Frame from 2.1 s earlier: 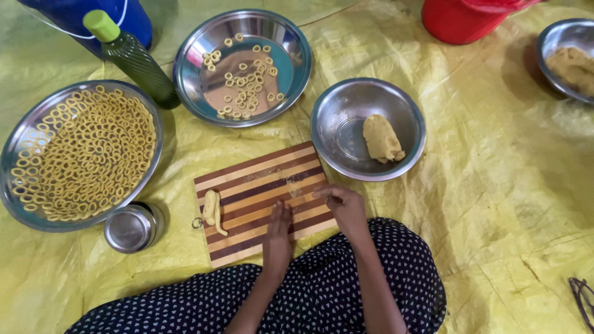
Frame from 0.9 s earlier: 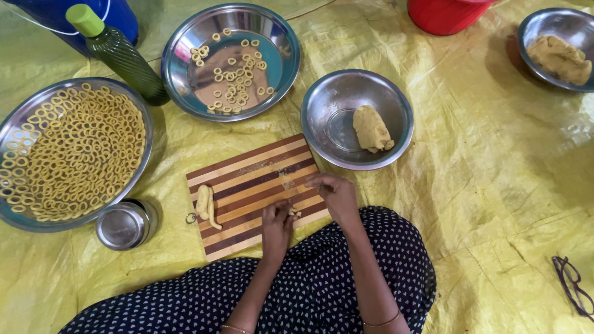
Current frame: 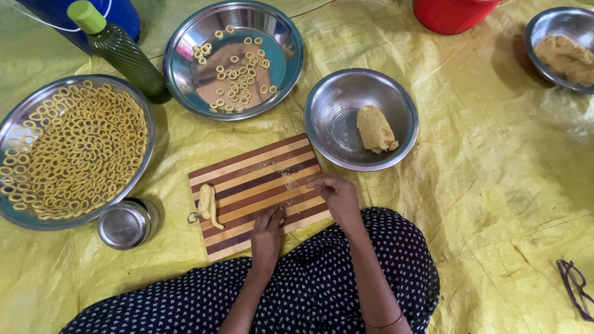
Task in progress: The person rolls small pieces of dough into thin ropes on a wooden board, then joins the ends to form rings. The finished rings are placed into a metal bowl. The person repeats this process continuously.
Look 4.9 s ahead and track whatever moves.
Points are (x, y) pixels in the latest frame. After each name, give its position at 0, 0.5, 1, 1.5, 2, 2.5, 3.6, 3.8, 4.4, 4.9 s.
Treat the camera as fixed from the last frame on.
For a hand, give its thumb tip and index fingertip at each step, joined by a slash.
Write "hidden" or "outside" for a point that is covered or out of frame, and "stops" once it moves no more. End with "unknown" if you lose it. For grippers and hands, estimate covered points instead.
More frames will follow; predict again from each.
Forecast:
dough rope: (213, 215) (213, 218) (239, 207) (280, 215) (287, 215) (282, 211) (286, 216) (289, 213) (289, 210) (289, 208)
left hand: (276, 222)/(281, 206) (232, 221)/(210, 228) (234, 212)/(236, 209) (272, 217)/(273, 210) (279, 223)/(278, 210) (272, 219)/(275, 207) (284, 222)/(280, 208) (288, 219)/(275, 199) (310, 146)/(281, 129) (302, 212)/(279, 186)
right hand: (322, 193)/(310, 185) (320, 193)/(309, 186) (310, 199)/(299, 190) (293, 215)/(289, 208) (295, 216)/(287, 209) (290, 208)/(287, 202) (313, 203)/(306, 194) (318, 200)/(311, 188) (329, 188)/(323, 178) (319, 210)/(318, 189)

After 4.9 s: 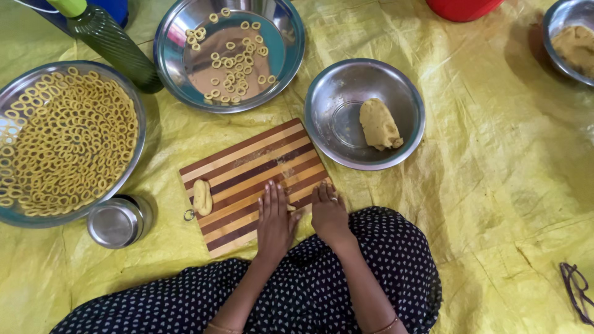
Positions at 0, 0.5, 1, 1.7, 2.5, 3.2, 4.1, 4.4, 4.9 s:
dough rope: (289, 208) hidden hidden (296, 182) (288, 170) (290, 187) (276, 192) (271, 166) (263, 217)
left hand: (302, 211)/(279, 184) (312, 191)/(291, 165) (313, 217)/(297, 188) (302, 144)/(272, 122) (293, 123)/(261, 108) (295, 157)/(267, 135) (274, 171)/(250, 151) (272, 131)/(248, 105) (306, 221)/(288, 192)
right hand: (320, 208)/(319, 186) (321, 222)/(321, 223) (317, 225)/(322, 221) (322, 221)/(323, 219) (321, 222)/(321, 222) (321, 224)/(322, 222) (321, 223)/(321, 225) (320, 223)/(321, 224) (322, 221)/(323, 221)

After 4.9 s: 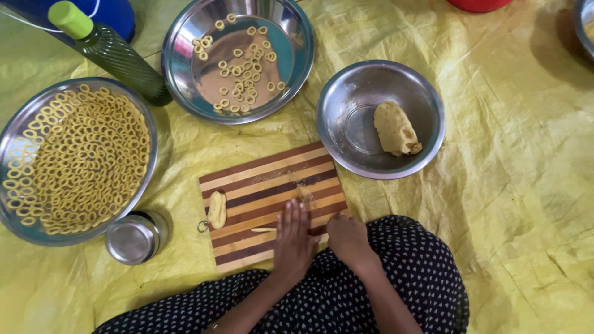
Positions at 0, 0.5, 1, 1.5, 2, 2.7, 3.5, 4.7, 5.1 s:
dough rope: (277, 230) (288, 197) (285, 234) (286, 198) (286, 227) (282, 226) (280, 220) (282, 227) (285, 192)
left hand: (320, 233)/(301, 204) (314, 145)/(286, 130) (332, 233)/(316, 204) (322, 153)/(298, 132) (329, 216)/(315, 190) (325, 222)/(314, 193) (272, 194)/(253, 169) (334, 227)/(317, 196) (325, 148)/(299, 129)
right hand: (337, 232)/(338, 231) (337, 233)/(338, 235) (333, 235)/(343, 236) (343, 227)/(335, 229) (344, 227)/(336, 230) (343, 226)/(336, 232) (343, 227)/(335, 230) (347, 211)/(341, 208) (359, 189)/(351, 182)

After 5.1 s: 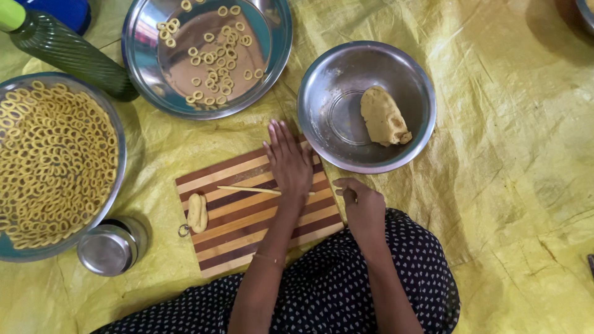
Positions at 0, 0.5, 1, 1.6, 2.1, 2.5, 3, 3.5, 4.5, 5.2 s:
dough rope: (268, 191) (271, 229) (274, 200) (270, 206) (273, 224) (270, 224) (272, 231) (264, 208) (266, 190) (267, 210)
left hand: (309, 141)/(279, 122) (331, 232)/(314, 197) (321, 164)/(300, 141) (289, 171)/(266, 146) (297, 209)/(278, 181) (249, 185)/(231, 159) (254, 202)/(234, 174) (307, 163)/(283, 138) (308, 139)/(284, 119) (318, 182)/(296, 157)
right hand: (346, 187)/(337, 180) (343, 192)/(335, 185) (344, 188)/(335, 180) (336, 189)/(327, 183) stops

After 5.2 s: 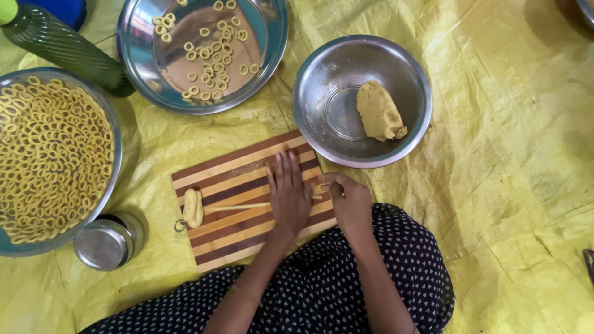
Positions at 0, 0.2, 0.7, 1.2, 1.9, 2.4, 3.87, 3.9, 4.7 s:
dough rope: (263, 205) (259, 185) (263, 216) (248, 217) (248, 218) (249, 220) (243, 218) stops
left hand: (314, 176)/(291, 152) (303, 140)/(277, 118) (264, 220)/(253, 199) (277, 221)/(276, 209) (281, 218)/(278, 214) (288, 219)/(290, 207) (285, 220)/(287, 213) (286, 220)/(287, 213) (288, 225)/(286, 215)
right hand: (334, 184)/(323, 177) (334, 181)/(324, 175) (319, 202)/(311, 193) (300, 207)/(295, 204) (303, 212)/(301, 211) (305, 209)/(301, 199) (296, 222)/(298, 209) (297, 222)/(299, 209) (294, 220)/(297, 205)

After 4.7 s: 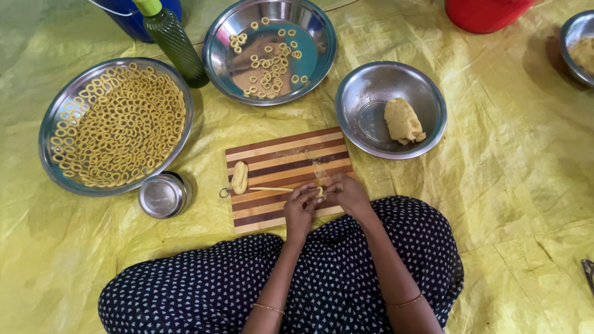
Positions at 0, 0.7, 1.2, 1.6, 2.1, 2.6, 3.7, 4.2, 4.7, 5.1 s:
dough rope: (280, 189) (280, 188) (280, 188) (280, 188) (280, 188) (280, 188) (280, 188) (287, 189) (289, 190) (297, 190)
dough ring: (319, 192) (319, 192) (318, 192) (319, 192) (320, 193) (320, 194) (265, 86) hidden hidden hidden
left hand: (320, 199)/(319, 190) (311, 193)/(318, 190) (316, 194)/(318, 192) (315, 194)/(317, 188) (316, 193)/(320, 190) (315, 195)/(318, 191) (272, 93)/(266, 67) (296, 192)/(307, 184) (297, 193)/(298, 187) (302, 191)/(301, 191)
right hand: (325, 196)/(328, 184) (328, 191)/(324, 188) (326, 193)/(322, 187) (326, 192)/(323, 185) (327, 192)/(323, 187) (327, 191)/(322, 184) (340, 182)/(336, 174) (334, 185)/(331, 178) (338, 189)/(331, 182) (321, 197)/(318, 190)

